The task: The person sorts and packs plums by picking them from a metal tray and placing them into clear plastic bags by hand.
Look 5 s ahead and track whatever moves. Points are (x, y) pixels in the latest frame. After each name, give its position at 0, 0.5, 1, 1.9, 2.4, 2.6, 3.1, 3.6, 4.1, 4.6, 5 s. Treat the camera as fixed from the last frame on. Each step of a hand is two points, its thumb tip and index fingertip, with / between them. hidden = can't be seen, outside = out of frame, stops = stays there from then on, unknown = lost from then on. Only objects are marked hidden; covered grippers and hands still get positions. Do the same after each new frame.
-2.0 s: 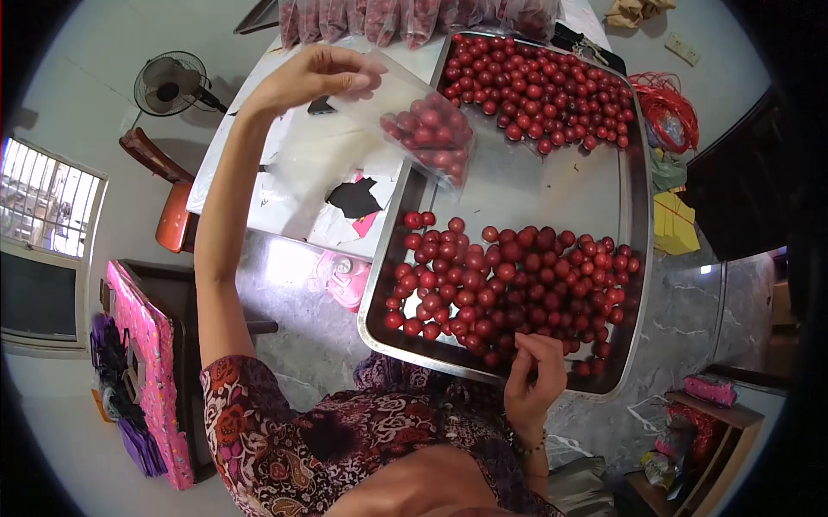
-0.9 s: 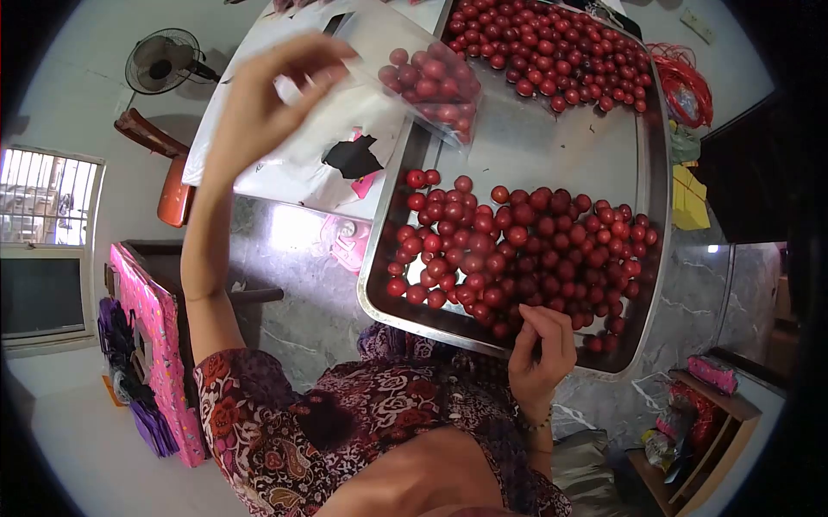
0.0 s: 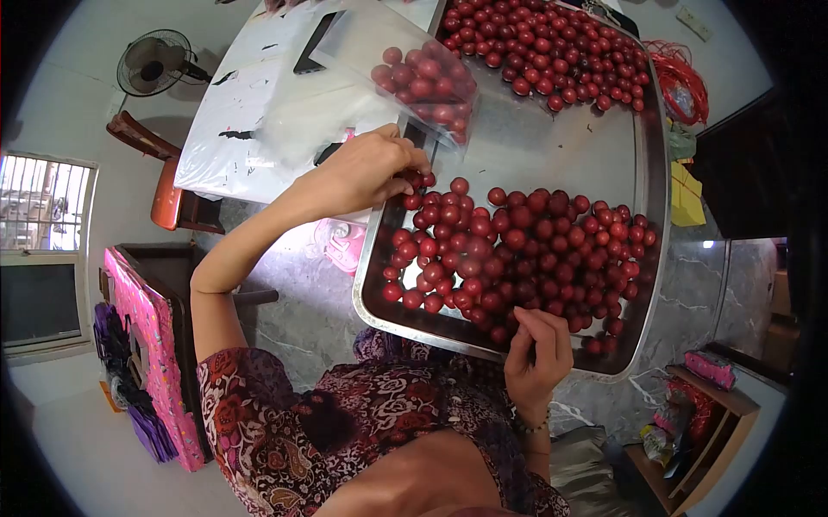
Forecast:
red plum: (413, 178) (428, 160) (437, 161) (485, 162) (544, 23) (552, 30) (641, 106) (645, 111) hidden hidden hidden
left hand: (404, 190)/(421, 173) (413, 157)/(438, 148) (422, 160)/(448, 146) (473, 150)/(498, 145) (548, 28)/(550, 27) (566, 44)/(562, 33) (627, 118)/(632, 106) (644, 118)/(647, 107) outside outside (138, 417)/(134, 472)
right hand: (526, 322)/(521, 310) (522, 324)/(518, 306) (521, 324)/(518, 308) (517, 330)/(516, 311) (513, 330)/(513, 315) (509, 333)/(510, 316) (503, 333)/(507, 312) (506, 330)/(507, 312) (513, 325)/(508, 308) stops

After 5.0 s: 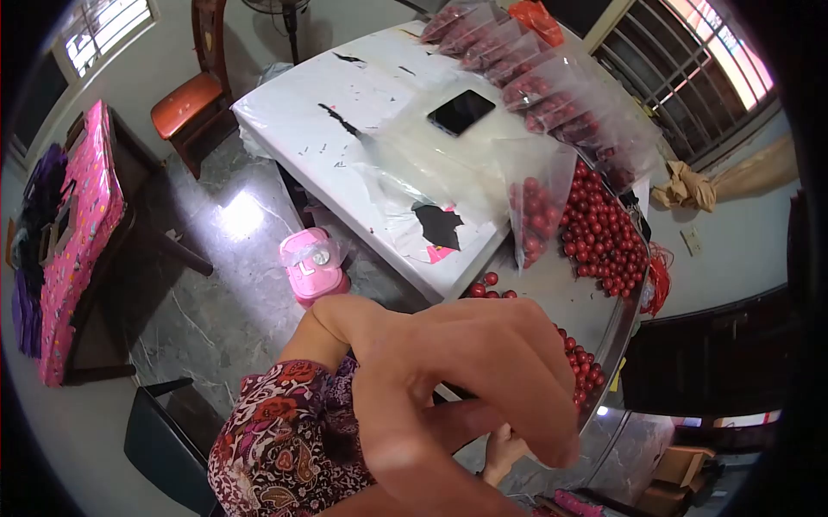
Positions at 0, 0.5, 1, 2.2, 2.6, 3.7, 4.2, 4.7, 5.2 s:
red plum: (490, 278) (490, 278) (490, 278) (490, 278) (490, 278) (499, 280) (543, 279) (540, 275) (551, 286)
left hand: (505, 426)/outside (435, 314)/(439, 298) (441, 320)/(438, 278) (439, 309)/(440, 271) (486, 280)/(507, 269) (491, 283)/(502, 278) (543, 283)/(547, 272) (540, 270)/(548, 264) (552, 287)/(559, 278)
right hand: (520, 402)/(520, 392) (520, 403)/(521, 394) (520, 401)/(523, 391) (546, 421)/(552, 412) stops

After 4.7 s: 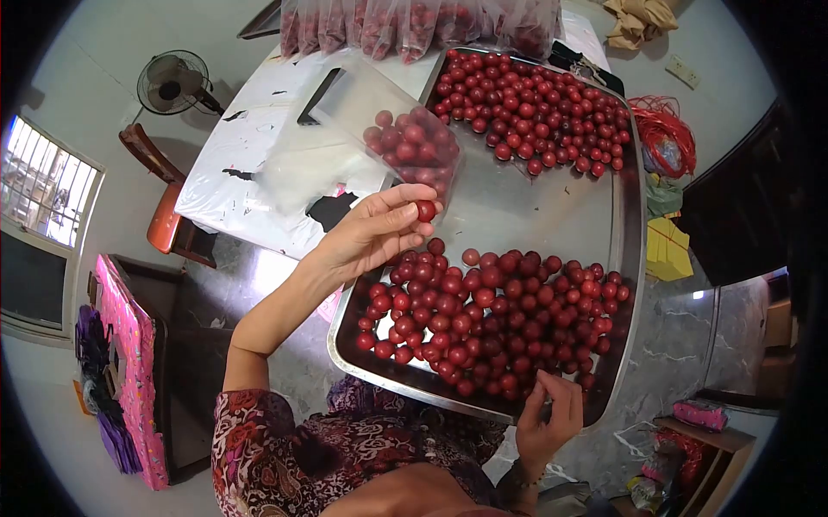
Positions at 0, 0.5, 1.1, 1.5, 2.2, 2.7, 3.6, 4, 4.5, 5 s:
red plum: (424, 211) (441, 217) (563, 150) (575, 153) hidden hidden hidden hidden hidden hidden
red plum: hidden hidden hidden hidden hidden (511, 259) (514, 218) (515, 213) (513, 211) (510, 208)
left hand: (409, 208)/(429, 193) (433, 220)/(447, 202) (562, 156)/(568, 148) (567, 152)/(578, 144) (532, 239)/(538, 226) (513, 267)/(516, 249) (508, 204)/(525, 203) (502, 203)/(526, 198) (506, 196)/(529, 198) (498, 188)/(524, 194)

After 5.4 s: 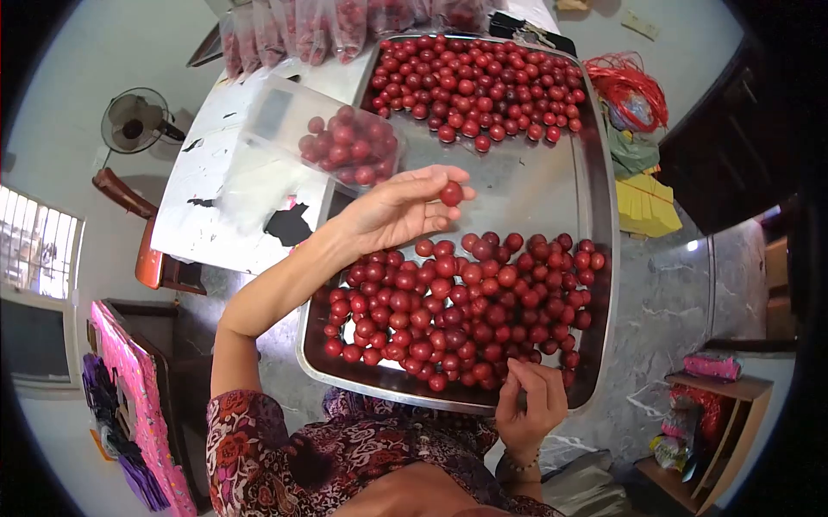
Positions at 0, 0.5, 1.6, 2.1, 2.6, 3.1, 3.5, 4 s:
red plum: (450, 194) (357, 153) (300, 126) hidden hidden hidden hidden hidden
red plum: hidden hidden hidden hidden (445, 265) (450, 261) (451, 261) (456, 227)
left hand: (436, 174)/(462, 176) (338, 151)/(357, 138) (288, 101)/(314, 119) (292, 136)/(320, 110) (343, 208)/(346, 175) (452, 283)/(446, 251) (448, 270)/(446, 254) (445, 219)/(465, 213)

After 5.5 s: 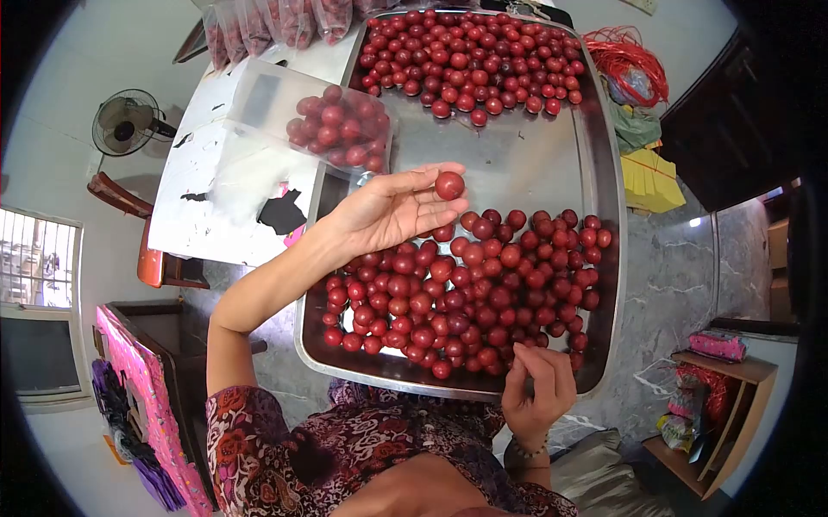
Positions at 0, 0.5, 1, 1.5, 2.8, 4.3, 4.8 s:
red plum: (449, 185) (450, 191) (450, 191) (452, 189) (432, 174) (431, 197) (433, 200)
left hand: (426, 168)/(457, 169) (427, 173)/(461, 175) (430, 175)/(457, 172) (439, 190)/(457, 169) (413, 158)/(440, 166) (403, 183)/(464, 174) (415, 188)/(466, 180)

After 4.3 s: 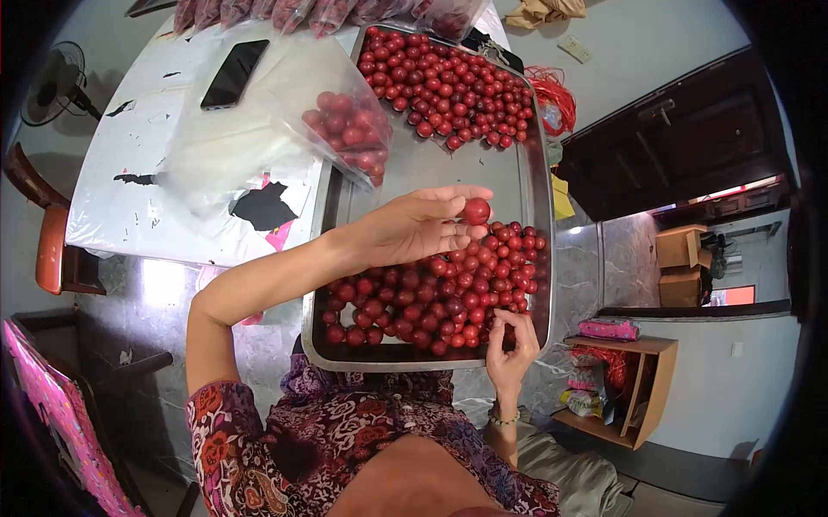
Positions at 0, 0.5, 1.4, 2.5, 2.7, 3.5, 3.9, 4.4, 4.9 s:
red plum: (475, 211) (469, 212) (449, 153) (448, 145) stops
red plum: (431, 234) (431, 234) (431, 234) (431, 234) (434, 231) (448, 186) stops
left hand: (463, 198)/(488, 196) (463, 203)/(484, 200) (442, 167)/(455, 152) (428, 242)/(429, 225) (435, 236)/(434, 224) (438, 177)/(448, 177) (435, 170)/(449, 170) (439, 174)/(453, 172) (439, 173)/(446, 164)

